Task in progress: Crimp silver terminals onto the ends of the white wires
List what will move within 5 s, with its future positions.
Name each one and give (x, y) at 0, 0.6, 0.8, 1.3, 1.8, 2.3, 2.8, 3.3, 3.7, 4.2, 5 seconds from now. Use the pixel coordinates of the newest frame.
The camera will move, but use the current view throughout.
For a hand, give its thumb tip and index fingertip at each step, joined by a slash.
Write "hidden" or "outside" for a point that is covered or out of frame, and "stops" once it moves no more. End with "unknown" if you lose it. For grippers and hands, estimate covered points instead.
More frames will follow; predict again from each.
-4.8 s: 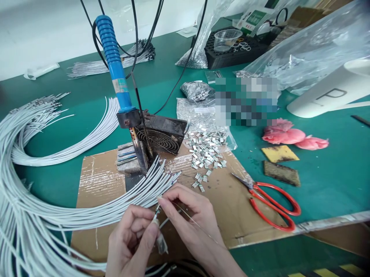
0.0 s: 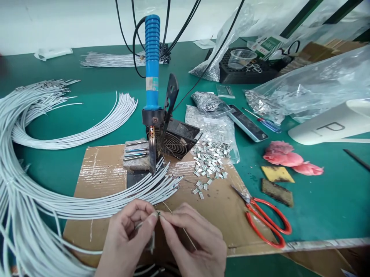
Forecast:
white wire: (139, 225) (138, 223) (131, 214) (134, 214) (135, 215) (136, 216) (137, 217) (137, 217) (138, 217) (138, 218) (141, 218)
thin solder wire: (185, 231) (192, 184) (246, 223) (231, 240) (224, 229) (195, 231) (195, 233) (196, 233) (197, 233) (198, 235) (197, 224)
small silver terminal: hidden hidden hidden (198, 200) (190, 197) (159, 208) (159, 208) (161, 208) (161, 208) (162, 209) (163, 211)
left hand: (164, 210)/(155, 219) (158, 216)/(151, 221) (151, 205)/(143, 207) (153, 206)/(148, 207) (149, 205)/(147, 209) (157, 206)/(150, 214) (154, 208)/(150, 214) (156, 208)/(151, 215) (155, 208)/(151, 216) (157, 208)/(151, 217) (161, 213)/(156, 219)
right hand: (165, 218)/(158, 222) (188, 202)/(191, 219) (209, 189)/(208, 193) (205, 203)/(198, 199) (190, 199)/(187, 199) (163, 213)/(157, 210) (165, 214)/(159, 209) (166, 214)/(160, 207) (167, 215)/(161, 209) (169, 215)/(162, 209) (165, 206)/(159, 205)

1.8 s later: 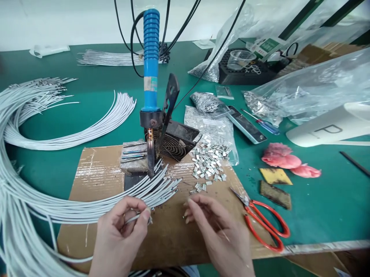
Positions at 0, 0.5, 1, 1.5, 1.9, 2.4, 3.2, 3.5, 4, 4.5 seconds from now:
white wire: (132, 219) (133, 220) (134, 222) (134, 221) (135, 221) (135, 222) (138, 222) (138, 221) (137, 211) (133, 202)
thin solder wire: (223, 233) (193, 237) (194, 239) (195, 238) (195, 239) (197, 241) (196, 229) (196, 228) (177, 212) (178, 211)
small silver terminal: (188, 200) (157, 212) (157, 213) (159, 212) (159, 212) (160, 214) (161, 215) (161, 214) (156, 204) (153, 191)
left hand: (146, 208)/(145, 213) (154, 210)/(147, 218) (152, 211)/(148, 218) (154, 211)/(149, 219) (153, 211)/(149, 220) (154, 212)/(149, 221) (158, 217)/(154, 224) (158, 217)/(153, 222) (153, 205)/(150, 211) (147, 195)/(146, 202)
right hand: (189, 202)/(186, 202) (161, 217)/(155, 215) (163, 218)/(156, 214) (164, 218)/(158, 212) (165, 219)/(159, 214) (167, 219)/(160, 214) (163, 211)/(157, 209) (162, 210)/(157, 208) (183, 204)/(179, 219) unknown

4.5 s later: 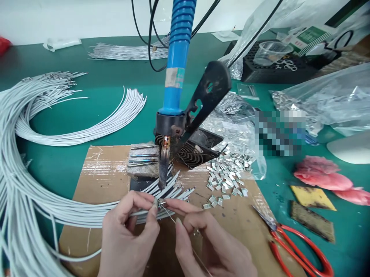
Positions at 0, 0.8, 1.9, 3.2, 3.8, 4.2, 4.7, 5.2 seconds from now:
white wire: (139, 213) (139, 205) (138, 200) (137, 200) (137, 199) (138, 201) stops
thin solder wire: (192, 233) (196, 234) (198, 229) (198, 231) stops
small silver terminal: (162, 202) (162, 194) stops
left hand: (155, 207)/(153, 215) (150, 197)/(151, 206) (151, 193)/(150, 198) (152, 193)/(151, 199) (150, 192)/(151, 199) (152, 192)/(152, 201) stops

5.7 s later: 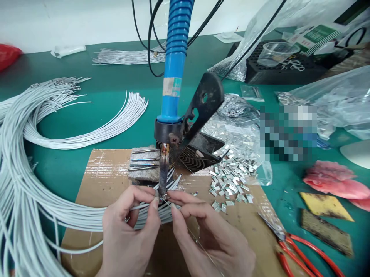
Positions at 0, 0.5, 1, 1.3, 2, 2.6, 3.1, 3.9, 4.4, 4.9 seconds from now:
white wire: (138, 207) (139, 206) (138, 206) (138, 206) (139, 206) (139, 207) (139, 208) (140, 208) (139, 208) (143, 226)
small silver terminal: (164, 198) (163, 198) (163, 197) (163, 197) (164, 198) (163, 199) (163, 199) (163, 199) (163, 199) (166, 211)
left hand: (154, 199)/(154, 209) (153, 198)/(153, 208) (151, 199)/(152, 209) (152, 199)/(153, 209) (152, 198)/(153, 208) (150, 200)/(152, 209) (152, 199)/(153, 209) (154, 199)/(156, 209) (153, 200)/(154, 210) (159, 213)/(155, 224)

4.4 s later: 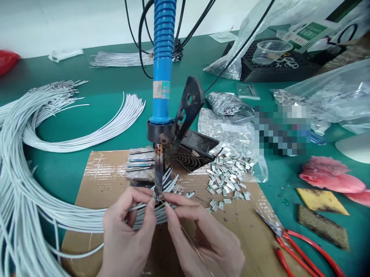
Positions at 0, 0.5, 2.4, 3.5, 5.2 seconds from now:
white wire: (136, 208) (139, 224) outside stops
white wire: hidden hidden (104, 274) (150, 257) (176, 271)
thin solder wire: (191, 243) (195, 246) outside (212, 275) (264, 274)
small silver terminal: (160, 199) (164, 211) outside stops
small silver terminal: hidden hidden (211, 214) (166, 251) (215, 237)
left hand: (151, 200)/(152, 210) (156, 213)/(153, 223) outside (167, 252)/(161, 271) (171, 266)/(191, 271)
right hand: (170, 209)/(167, 218) (172, 210)/(168, 219) (215, 218)/(212, 220) (165, 248)/(157, 248) (216, 231)/(208, 224)

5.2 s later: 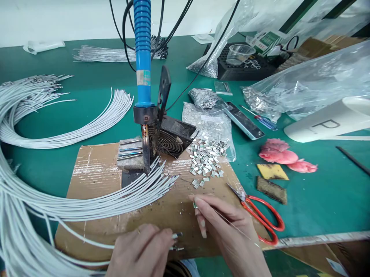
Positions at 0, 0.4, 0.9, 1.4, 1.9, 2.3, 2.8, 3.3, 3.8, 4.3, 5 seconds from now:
white wire: (165, 239) (147, 225) (144, 226) (145, 228) (142, 225) (142, 229) (136, 234) (138, 233) (136, 238) (143, 228) (138, 230)
thin solder wire: (228, 222) (198, 230) (187, 230) (183, 228) (187, 238) (188, 240) (193, 237) (193, 240) (197, 241) (183, 251) (192, 238)
small silver terminal: (195, 205) (168, 217) (155, 223) (159, 224) (153, 219) (155, 221) (159, 223) (158, 225) (159, 229) (156, 217) (159, 217)
left hand: (161, 236)/(177, 235) (154, 211)/(151, 234) (153, 215)/(151, 238) (149, 218)/(147, 244) (150, 217)/(147, 233) (156, 222)/(149, 234) (158, 222)/(150, 236) (160, 225)/(148, 236) (161, 225)/(151, 245) (157, 218)/(154, 231) (158, 221)/(154, 227)
right hand: (196, 199)/(190, 196) (166, 215)/(159, 212) (153, 218)/(147, 215) (164, 213)/(158, 211) (153, 220)/(148, 215) (155, 222)/(149, 219) (158, 223)/(152, 223) (158, 226)/(153, 223) (158, 228)/(152, 236) (158, 222)/(151, 225) (159, 219)/(150, 223)

